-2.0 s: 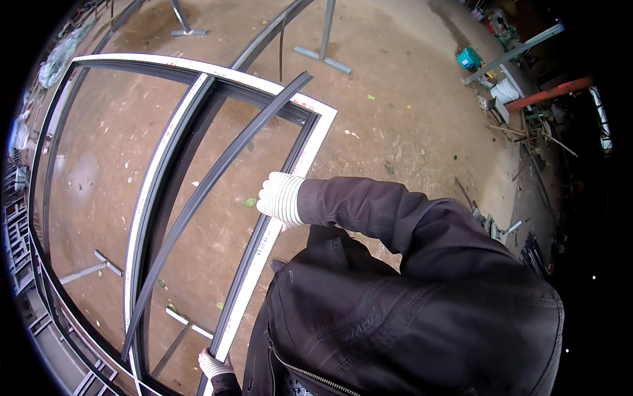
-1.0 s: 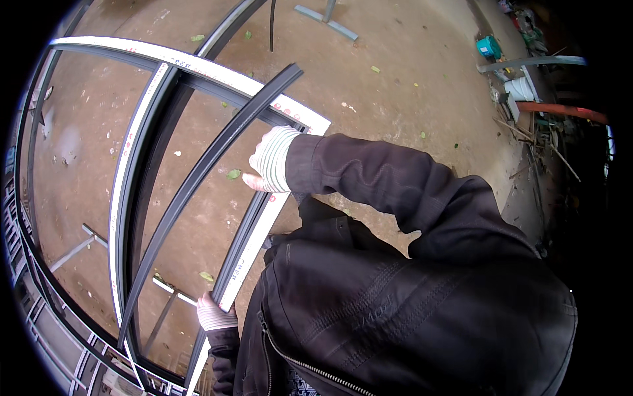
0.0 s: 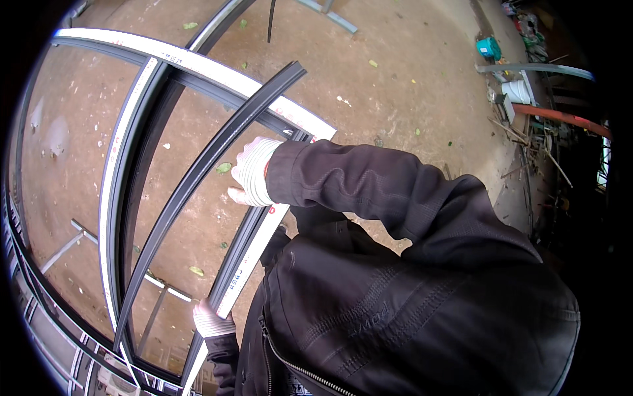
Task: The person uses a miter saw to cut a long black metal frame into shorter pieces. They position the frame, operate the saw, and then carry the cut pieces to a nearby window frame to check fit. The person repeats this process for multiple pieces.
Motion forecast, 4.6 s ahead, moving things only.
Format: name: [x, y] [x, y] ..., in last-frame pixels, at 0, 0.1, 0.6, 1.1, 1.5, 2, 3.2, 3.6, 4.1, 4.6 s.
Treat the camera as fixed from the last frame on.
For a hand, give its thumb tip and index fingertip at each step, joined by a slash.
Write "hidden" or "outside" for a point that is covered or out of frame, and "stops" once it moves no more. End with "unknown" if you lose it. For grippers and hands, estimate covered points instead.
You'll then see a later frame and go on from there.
left hand: [225, 307]/[205, 299] [224, 306]/[205, 299] [223, 305]/[205, 301] [223, 305]/[204, 299] [223, 305]/[204, 298] [223, 304]/[204, 299] [227, 302]/[206, 294] [237, 300]/[213, 291] [232, 302]/[210, 293] [215, 322]/[199, 319]
right hand: [234, 193]/[256, 178] [225, 199]/[240, 178] [211, 218]/[208, 182] [223, 220]/[212, 177] [261, 217]/[243, 174] [292, 200]/[275, 178] [282, 172]/[283, 159] [295, 169]/[293, 156] [278, 231]/[266, 207] [275, 230]/[262, 207]

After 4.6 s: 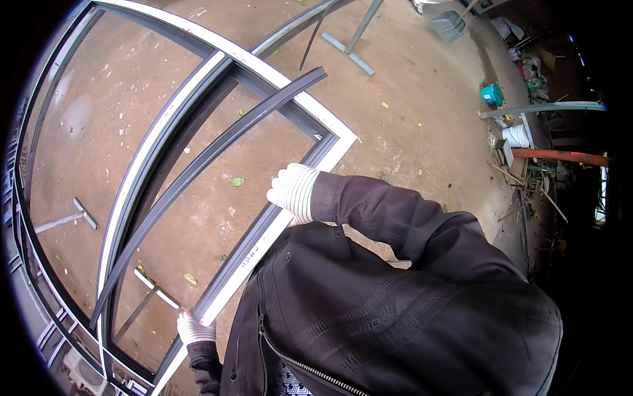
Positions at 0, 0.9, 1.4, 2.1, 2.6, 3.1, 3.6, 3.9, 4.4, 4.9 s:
long black metal strip: [183, 179] [183, 179] [183, 179] [179, 198] [212, 208] [229, 187] [304, 148] [337, 120] [365, 84] [389, 53]
left hand: [208, 315]/[192, 310] [197, 317]/[188, 317] [179, 324]/[187, 330] [179, 322]/[185, 326] [178, 283]/[163, 282] [222, 205]/[212, 173] [330, 105]/[329, 93] [389, 83]/[390, 72] [425, 48]/[420, 38] [449, 23]/[437, 15]
right hand: [292, 220]/[284, 198] [304, 198]/[292, 175] [303, 206]/[290, 177] [253, 141]/[245, 122] [274, 196]/[281, 180] [377, 178]/[384, 171] [424, 164]/[427, 159] [437, 126]/[439, 125] [461, 100]/[460, 107] [477, 60]/[476, 60]

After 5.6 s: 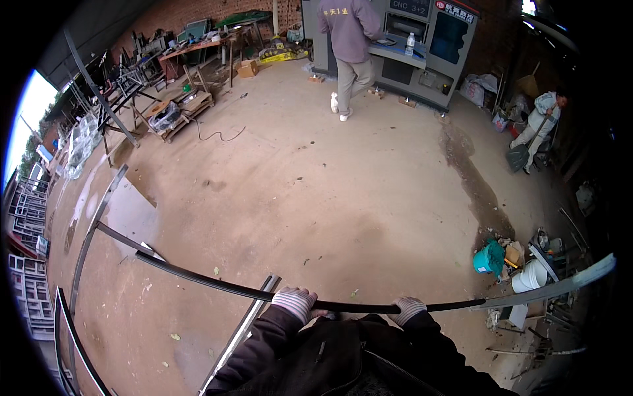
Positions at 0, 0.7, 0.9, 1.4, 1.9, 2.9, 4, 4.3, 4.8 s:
long black metal strip: [324, 306] [290, 226] [270, 211] [225, 165] [194, 155] [136, 150] [80, 214] [63, 250] [60, 299]
left hand: [325, 313]/[307, 303] [284, 230]/[270, 237] [264, 220]/[252, 230] [220, 158]/[210, 167] [187, 151]/[181, 159] [131, 147]/[128, 154] [93, 205]/[95, 209] [80, 233]/[84, 237] [72, 270]/[77, 271]
right hand: [387, 313]/[394, 309] [344, 187]/[347, 181] [313, 165]/[316, 160] [269, 144]/[272, 141] [223, 132]/[225, 129] [150, 131]/[150, 131] [109, 184]/[110, 184] [122, 195]/[125, 195] [88, 241]/[91, 240]

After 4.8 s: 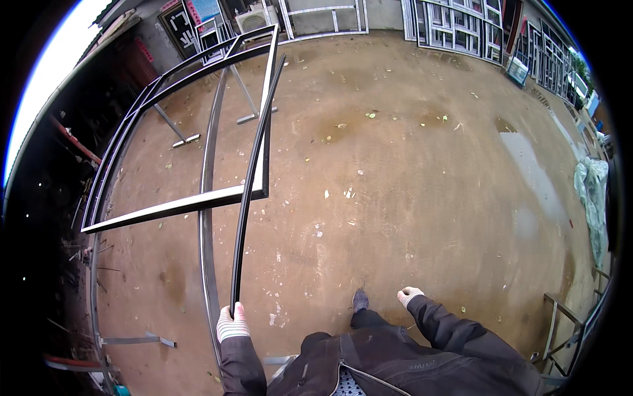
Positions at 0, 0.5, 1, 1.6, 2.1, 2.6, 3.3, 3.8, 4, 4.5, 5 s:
long black metal strip: [249, 180] [238, 122] [253, 99] [261, 101] [266, 101] [266, 90] stops
left hand: [238, 303]/[235, 310] [235, 207]/[233, 218] [249, 159]/[246, 173] [256, 146]/[254, 158] [263, 141]/[262, 153] [265, 140]/[262, 152] [263, 148]/[260, 159] [261, 148]/[256, 167] [263, 153]/[257, 171] [263, 159]/[260, 177] [261, 149]/[257, 164]
right hand: [398, 294]/[401, 295] [402, 241]/[405, 247] [380, 169]/[383, 175] [339, 116]/[342, 119] [289, 92]/[290, 92] [261, 101]/[269, 99] [257, 101]/[267, 102] [253, 104]/[266, 104] stops

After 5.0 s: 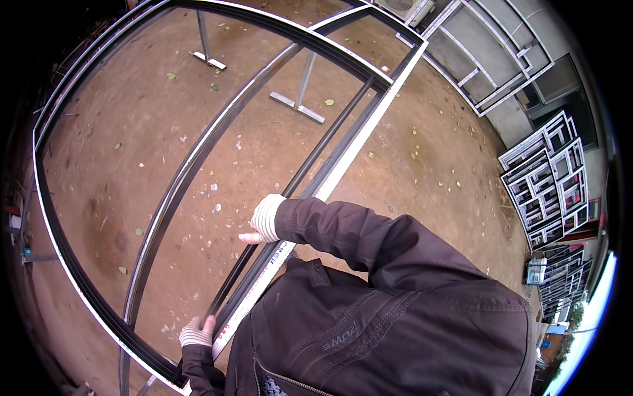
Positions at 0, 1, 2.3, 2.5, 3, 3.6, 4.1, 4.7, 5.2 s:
long black metal strip: [289, 191] [293, 195] [298, 197] [297, 197] [295, 196] [294, 197] [261, 250] [230, 290] [224, 288]
right hand: [243, 238]/[270, 230] [248, 242]/[275, 233] [254, 244]/[276, 232] [253, 243]/[275, 232] [252, 242]/[273, 231] [250, 244]/[274, 233] [262, 236]/[282, 226] [270, 213]/[288, 208] [266, 207]/[287, 202]

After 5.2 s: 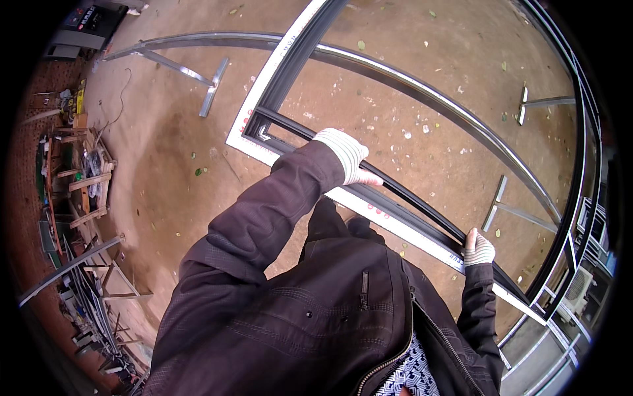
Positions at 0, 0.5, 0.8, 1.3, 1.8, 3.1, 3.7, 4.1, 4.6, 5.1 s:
long black metal strip: [396, 188] [391, 195] [387, 192] [381, 194] [382, 197] [446, 236] [450, 217] [465, 212] [450, 268] [424, 339]
left hand: [380, 183]/[353, 156] [370, 198]/[352, 165] [320, 201]/[332, 143] [315, 186]/[324, 157] [320, 178]/[328, 152] [309, 149]/[292, 136] [321, 131]/[304, 119] [313, 102]/[308, 84] [356, 223]/[360, 201] [412, 277]/[428, 265]
right hand: [471, 229]/[469, 242] [469, 235]/[468, 247] [469, 238]/[467, 248] [470, 241]/[467, 251] [471, 242]/[468, 252] [463, 220]/[454, 239] [468, 211]/[458, 225] [486, 209]/[474, 220] [435, 253]/[432, 261] [436, 344]/[421, 342]

